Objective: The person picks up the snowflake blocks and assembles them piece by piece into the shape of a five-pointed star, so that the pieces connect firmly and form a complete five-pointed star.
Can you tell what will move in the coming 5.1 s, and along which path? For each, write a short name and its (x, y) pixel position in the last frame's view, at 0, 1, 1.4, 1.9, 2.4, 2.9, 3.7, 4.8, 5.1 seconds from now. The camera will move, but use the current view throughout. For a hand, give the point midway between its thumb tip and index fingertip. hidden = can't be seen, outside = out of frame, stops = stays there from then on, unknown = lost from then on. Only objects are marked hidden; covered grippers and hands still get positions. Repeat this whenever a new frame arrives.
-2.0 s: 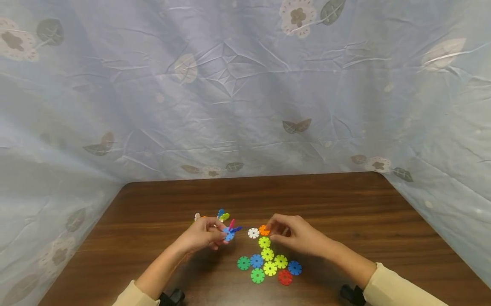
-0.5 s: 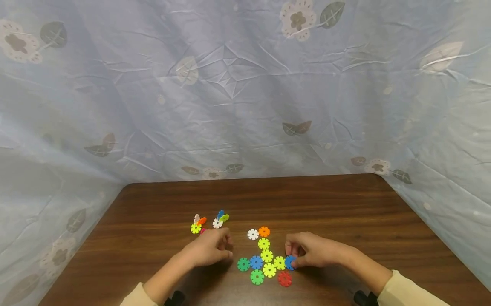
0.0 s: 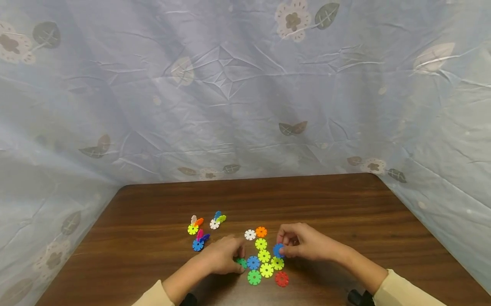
blue snowflake block: (278, 251) (268, 233) (266, 233) (264, 235) (264, 234) (258, 226) stops
dark green snowflake block: (242, 263) (259, 242) (258, 240) (258, 241) (259, 241) (253, 235) stops
yellow snowflake block: (278, 263) (278, 263) (278, 263) (278, 263) (278, 263) (276, 262) (276, 253) (266, 229) (264, 230)
left hand: (243, 265) (258, 236) (258, 234) (258, 237) (258, 235) (252, 231) stops
right hand: (278, 249) (271, 231) (268, 232) (267, 233) (266, 232) (273, 259) (275, 251) (268, 229) (267, 229)

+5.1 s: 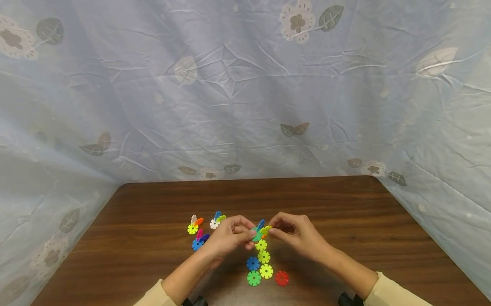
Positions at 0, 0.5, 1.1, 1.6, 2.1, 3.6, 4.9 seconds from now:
blue snowflake block: (261, 224) (262, 223) (255, 227) (222, 236) (217, 232) (218, 231) hidden
dark green snowflake block: (256, 235) (259, 234) (248, 235) (220, 244) (215, 241) stops
yellow snowflake block: (265, 230) (266, 229) (258, 232) (227, 240) (221, 235) (222, 236) hidden
red snowflake block: (282, 278) (282, 278) (282, 278) (282, 280) (281, 278) (272, 247) (265, 231)
blue snowflake block: (253, 263) (253, 263) (253, 263) (253, 263) (253, 263) (253, 259) (258, 236)
left hand: (255, 230) (257, 229) (250, 235) (222, 245) (217, 239) (254, 254) (258, 233)
right hand: (268, 230) (268, 230) (262, 233) (276, 268) (280, 273) (273, 246) (267, 232)

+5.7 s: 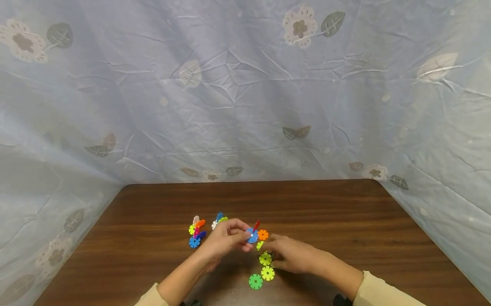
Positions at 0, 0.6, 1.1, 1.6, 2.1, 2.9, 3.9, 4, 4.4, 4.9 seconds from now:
red snowflake block: (256, 225) (257, 225) (259, 227) (261, 228) (261, 228) (259, 226) (254, 215) stops
blue snowflake block: (252, 235) (254, 236) (254, 237) (256, 238) (256, 238) (253, 235) (247, 225) stops
yellow snowflake block: (265, 258) (272, 256) (268, 234) (267, 234) (265, 234) (262, 232) (257, 220) stops
yellow snowflake block: (260, 245) (260, 245) (260, 245) (260, 245) (260, 245) (260, 245) (264, 246) (265, 245) (267, 229) (267, 219)
left hand: (250, 232) (252, 233) (253, 233) (255, 234) (255, 234) (256, 235) (251, 224) (251, 223) stops
right hand: (264, 260) (268, 255) (270, 233) (268, 233) (266, 235) (264, 231) (260, 242) (262, 241) (268, 227) (268, 217)

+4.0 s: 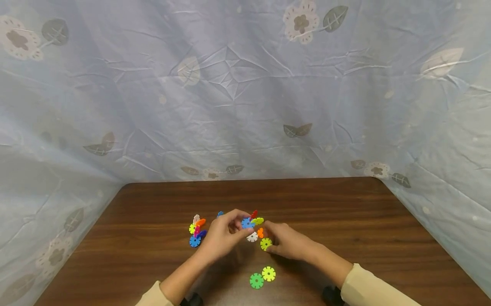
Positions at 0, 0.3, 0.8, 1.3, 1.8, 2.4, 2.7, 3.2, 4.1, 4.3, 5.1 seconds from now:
blue snowflake block: hidden hidden hidden hidden hidden hidden hidden hidden (226, 236) (234, 233) (254, 215)
dark green snowflake block: hidden hidden hidden hidden hidden hidden hidden (220, 241) (220, 243) (224, 237) (266, 211)
yellow snowflake block: hidden hidden hidden hidden hidden hidden hidden (227, 235) (228, 240) (232, 236) (259, 218)
red snowflake block: (255, 214) (251, 212) (253, 214) (254, 214) (253, 215) (247, 214) (243, 212) (223, 209) (208, 208) (211, 209) (230, 214)
blue snowflake block: (248, 224) (244, 221) (246, 223) (247, 224) (248, 224) (242, 225) (237, 223) (217, 220) (202, 219) (205, 219) (224, 226)
yellow snowflake block: (258, 221) (254, 220) (256, 222) (257, 222) (256, 222) (250, 222) (246, 221) (226, 216) (212, 215) (215, 216) (233, 223)
yellow snowflake block: (266, 244) (268, 229) (268, 218) (267, 218) (266, 219) (260, 219) (256, 219) (237, 214) (223, 213) (225, 214) (244, 220)
left hand: (251, 223) (248, 221) (248, 221) (250, 221) (252, 221) (256, 216) (254, 214) (235, 211) (220, 210) (222, 210) (241, 218)
right hand: (263, 240) (269, 226) (269, 217) (268, 217) (267, 217) (262, 217) (257, 216) (250, 216) (219, 239) (226, 234) (258, 215)

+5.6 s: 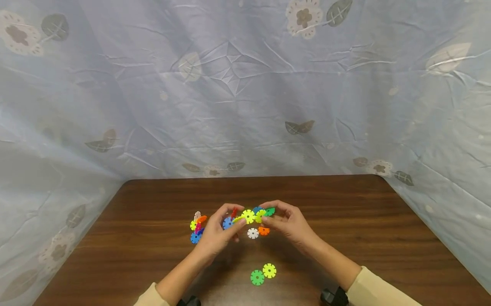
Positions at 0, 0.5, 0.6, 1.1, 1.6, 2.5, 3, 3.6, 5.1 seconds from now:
blue snowflake block: (258, 210) (259, 208) (259, 208) (261, 207) (261, 207) (258, 210) (257, 213) (252, 211) (247, 221)
dark green snowflake block: (269, 212) (271, 212) (271, 212) (272, 213) (270, 214) (263, 224) (260, 224) (251, 223) (240, 235)
yellow snowflake block: (261, 216) (260, 215) (260, 215) (260, 213) (258, 214) (256, 218) (253, 220) (245, 213) (239, 222)
red snowflake block: (235, 212) (235, 211) (234, 211) (235, 213) (234, 213) (231, 213) (230, 212) (232, 195) (233, 199)
blue snowflake block: (228, 224) (229, 222) (229, 222) (230, 224) (229, 224) (227, 223) (224, 222) (222, 201) (222, 202)
yellow snowflake block: (238, 219) (239, 217) (239, 217) (239, 218) (239, 218) (237, 218) (234, 218) (231, 202) (230, 205)
yellow snowflake block: (248, 217) (249, 214) (249, 214) (249, 213) (248, 213) (245, 214) (243, 214) (241, 204) (238, 211)
left hand: (244, 214) (244, 213) (244, 213) (247, 212) (246, 212) (244, 213) (242, 210) (246, 214) (242, 227)
right hand: (260, 213) (260, 210) (261, 210) (261, 211) (261, 211) (259, 211) (264, 222) (253, 223) (262, 232)

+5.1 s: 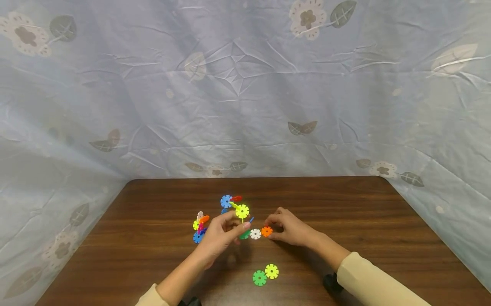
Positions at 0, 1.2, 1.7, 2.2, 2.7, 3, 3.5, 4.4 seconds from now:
blue snowflake block: (251, 220) (255, 224) (255, 226) (254, 225) (251, 225) (251, 226) (252, 229) (231, 214)
dark green snowflake block: (245, 235) (247, 237) (247, 238) (246, 236) (244, 237) (243, 239) (244, 239) (223, 223)
yellow snowflake block: (243, 221) (247, 224) (246, 225) (246, 222) (243, 222) (243, 224) (245, 225) (224, 213)
red snowflake block: (237, 199) (243, 200) (244, 199) (246, 197) (244, 197) (245, 199) (248, 200) (223, 189)
blue snowflake block: (226, 201) (232, 200) (233, 200) (235, 197) (234, 196) (234, 198) (237, 198) (212, 189)
yellow snowflake block: (234, 205) (239, 206) (240, 206) (241, 203) (239, 203) (240, 204) (242, 205) (219, 194)
yellow snowflake block: (242, 211) (246, 213) (247, 213) (247, 211) (245, 212) (245, 213) (248, 214) (226, 201)
orange snowflake block: (267, 231) (263, 217) (263, 219) (261, 219) (258, 220) (258, 221) (259, 223) (239, 210)
left hand: (246, 226) (247, 218) (248, 220) (247, 218) (244, 217) (244, 218) (247, 220) (229, 212)
right hand: (265, 231) (262, 217) (262, 219) (260, 219) (257, 219) (257, 221) (257, 223) (239, 208)

